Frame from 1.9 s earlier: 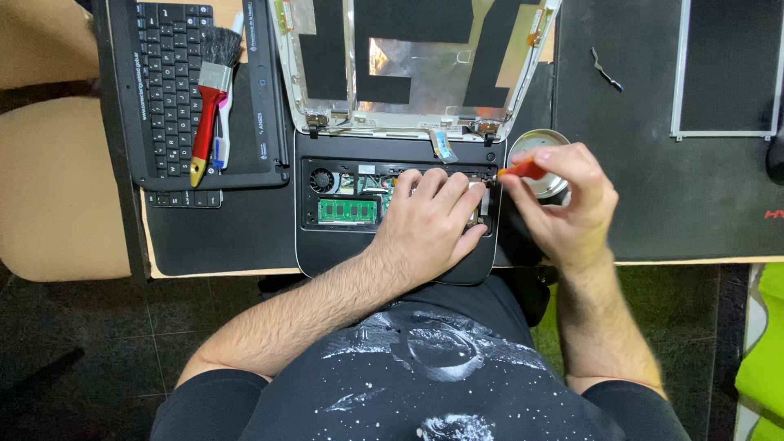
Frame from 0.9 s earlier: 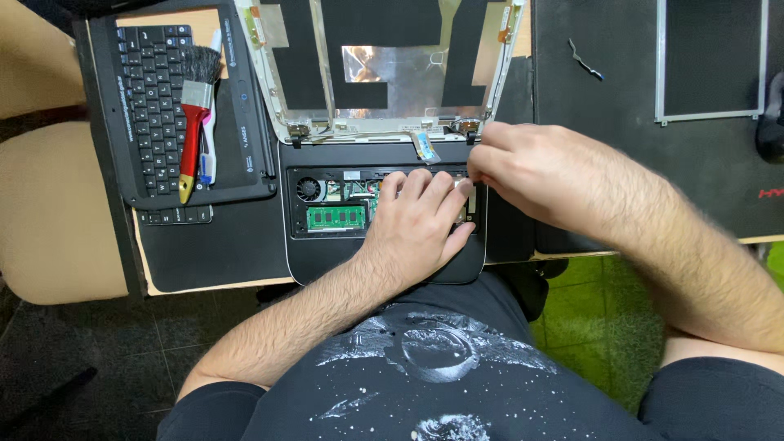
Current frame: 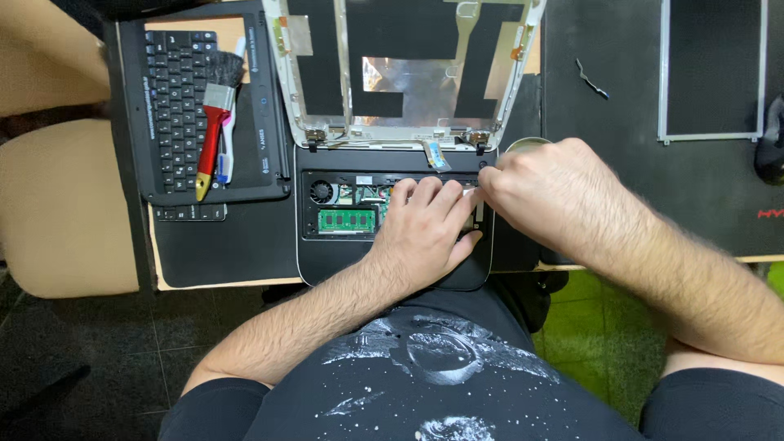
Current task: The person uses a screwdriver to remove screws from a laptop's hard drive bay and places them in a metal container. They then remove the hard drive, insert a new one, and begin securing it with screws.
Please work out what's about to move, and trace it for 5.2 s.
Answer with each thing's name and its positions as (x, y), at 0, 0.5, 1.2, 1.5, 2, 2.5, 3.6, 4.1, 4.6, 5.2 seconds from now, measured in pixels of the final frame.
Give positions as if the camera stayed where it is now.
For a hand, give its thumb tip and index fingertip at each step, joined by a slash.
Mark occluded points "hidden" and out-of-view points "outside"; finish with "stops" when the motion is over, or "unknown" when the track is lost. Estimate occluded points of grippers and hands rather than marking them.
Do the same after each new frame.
orange-red screwdriver: hidden (489, 186) hidden hidden hidden hidden hidden hidden hidden (578, 182)
right hand: (487, 192)/(517, 195) (490, 187)/(508, 175) (486, 187)/(521, 190) (490, 184)/(522, 189) (508, 182)/(510, 186) (502, 188)/(506, 188) (494, 182)/(503, 184) (488, 184)/(499, 181) (497, 183)/(497, 176) (568, 179)/(580, 173)

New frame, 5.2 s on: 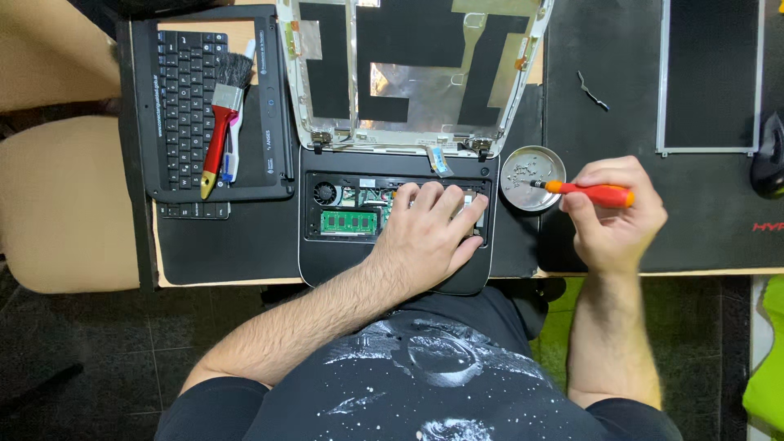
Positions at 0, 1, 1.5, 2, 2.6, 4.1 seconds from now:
orange-red screwdriver: (581, 191) (597, 170) (589, 167) (582, 167) (587, 186) (483, 213)
left hand: (479, 239)/(479, 199) (477, 239)/(470, 208) (481, 238)/(471, 210) (481, 238)/(473, 209) (477, 233)/(470, 212) (428, 226)/(425, 224)
right hand: (571, 188)/(582, 183) (578, 161)/(623, 154) (572, 157)/(622, 140) (561, 160)/(607, 141) (567, 185)/(629, 162) (463, 216)/(514, 186)

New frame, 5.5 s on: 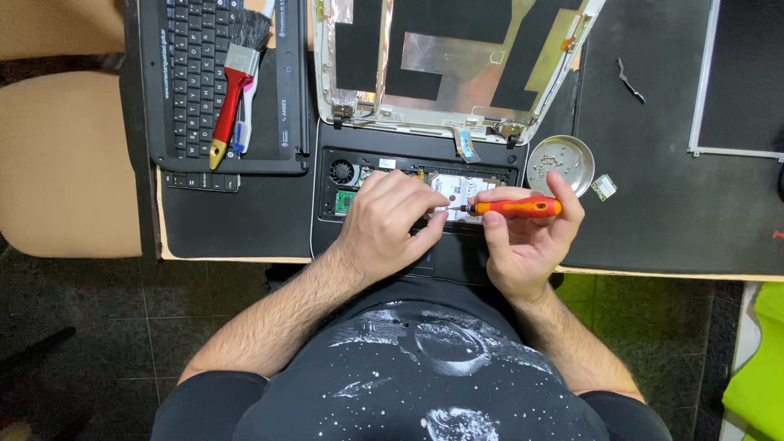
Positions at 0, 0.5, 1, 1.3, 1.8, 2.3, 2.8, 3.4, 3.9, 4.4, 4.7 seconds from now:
orange-red screwdriver: (505, 208) (503, 208) (499, 208) (496, 205) (494, 204) (458, 211) (442, 212) (436, 209) (431, 213) (423, 215) (424, 215)
left hand: (446, 211)/(445, 205) (450, 213)/(448, 203) (445, 206)/(444, 205) (444, 206)/(444, 205) (445, 208)/(445, 198) (406, 232)/(401, 229) stops
right hand: (488, 213)/(555, 173) (486, 212)/(553, 173) (483, 213)/(552, 174) (482, 213)/(549, 186) (474, 212)/(552, 181) (444, 222)/(495, 188) (431, 224)/(466, 190) (426, 219)/(452, 189) (419, 218)/(438, 197) (416, 216)/(423, 205) (417, 219)/(426, 207)

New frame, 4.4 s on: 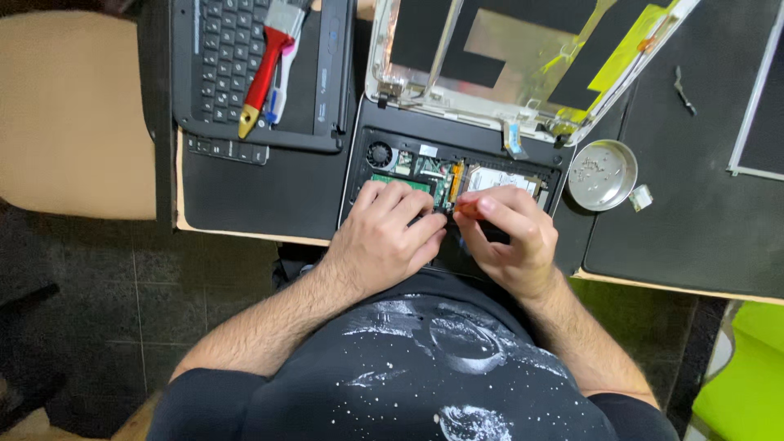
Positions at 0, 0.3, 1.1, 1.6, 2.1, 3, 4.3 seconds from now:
right hand: (457, 210)/(474, 200) (458, 213)/(478, 203) (458, 214)/(479, 199) (460, 212)/(483, 196) (462, 214)/(486, 207) (461, 219)/(483, 219) (463, 217)/(488, 221)

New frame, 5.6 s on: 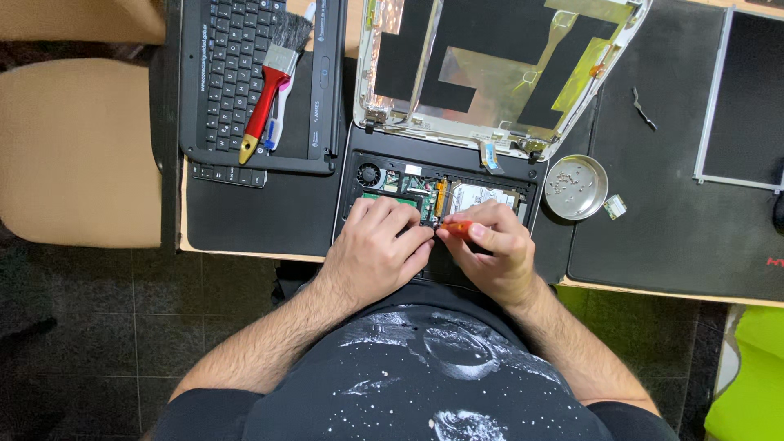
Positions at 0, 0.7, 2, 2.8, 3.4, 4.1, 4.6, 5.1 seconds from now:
orange-red screwdriver: (456, 228) (454, 229) (453, 227) (452, 226) (545, 238) (649, 192) (640, 187) (654, 188)
right hand: (448, 228)/(469, 226) (439, 227)/(457, 224) (443, 227)/(461, 226) (441, 228)/(457, 226) (511, 239)/(584, 242) (632, 189)/(696, 196) (621, 187)/(682, 190) (636, 183)/(705, 190)

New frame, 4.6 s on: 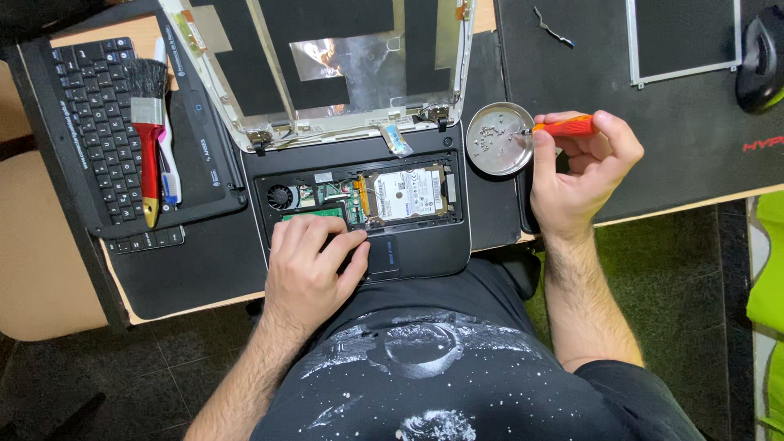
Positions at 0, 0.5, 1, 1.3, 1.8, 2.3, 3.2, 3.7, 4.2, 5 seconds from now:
orange-red screwdriver: (557, 127) (573, 123) (561, 132) (575, 128) (574, 126) (574, 126) (574, 128) (502, 168) (435, 179) (427, 186)
left hand: (366, 239)/(359, 236) (365, 240)/(358, 236) (366, 241)/(359, 237) (381, 228)/(373, 229) (477, 125)/(482, 139) (481, 126)/(485, 140) (478, 129)/(480, 141) (399, 212)/(393, 200) (370, 218)/(368, 202) (368, 218)/(370, 211)
right hand: (543, 131)/(597, 120) (556, 123)/(622, 113) (544, 133)/(609, 118) (557, 126)/(626, 109) (557, 128)/(627, 108) (554, 127)/(621, 108) (556, 127)/(626, 112) (489, 176)/(546, 142) (424, 187)/(482, 140) (416, 196)/(466, 146)

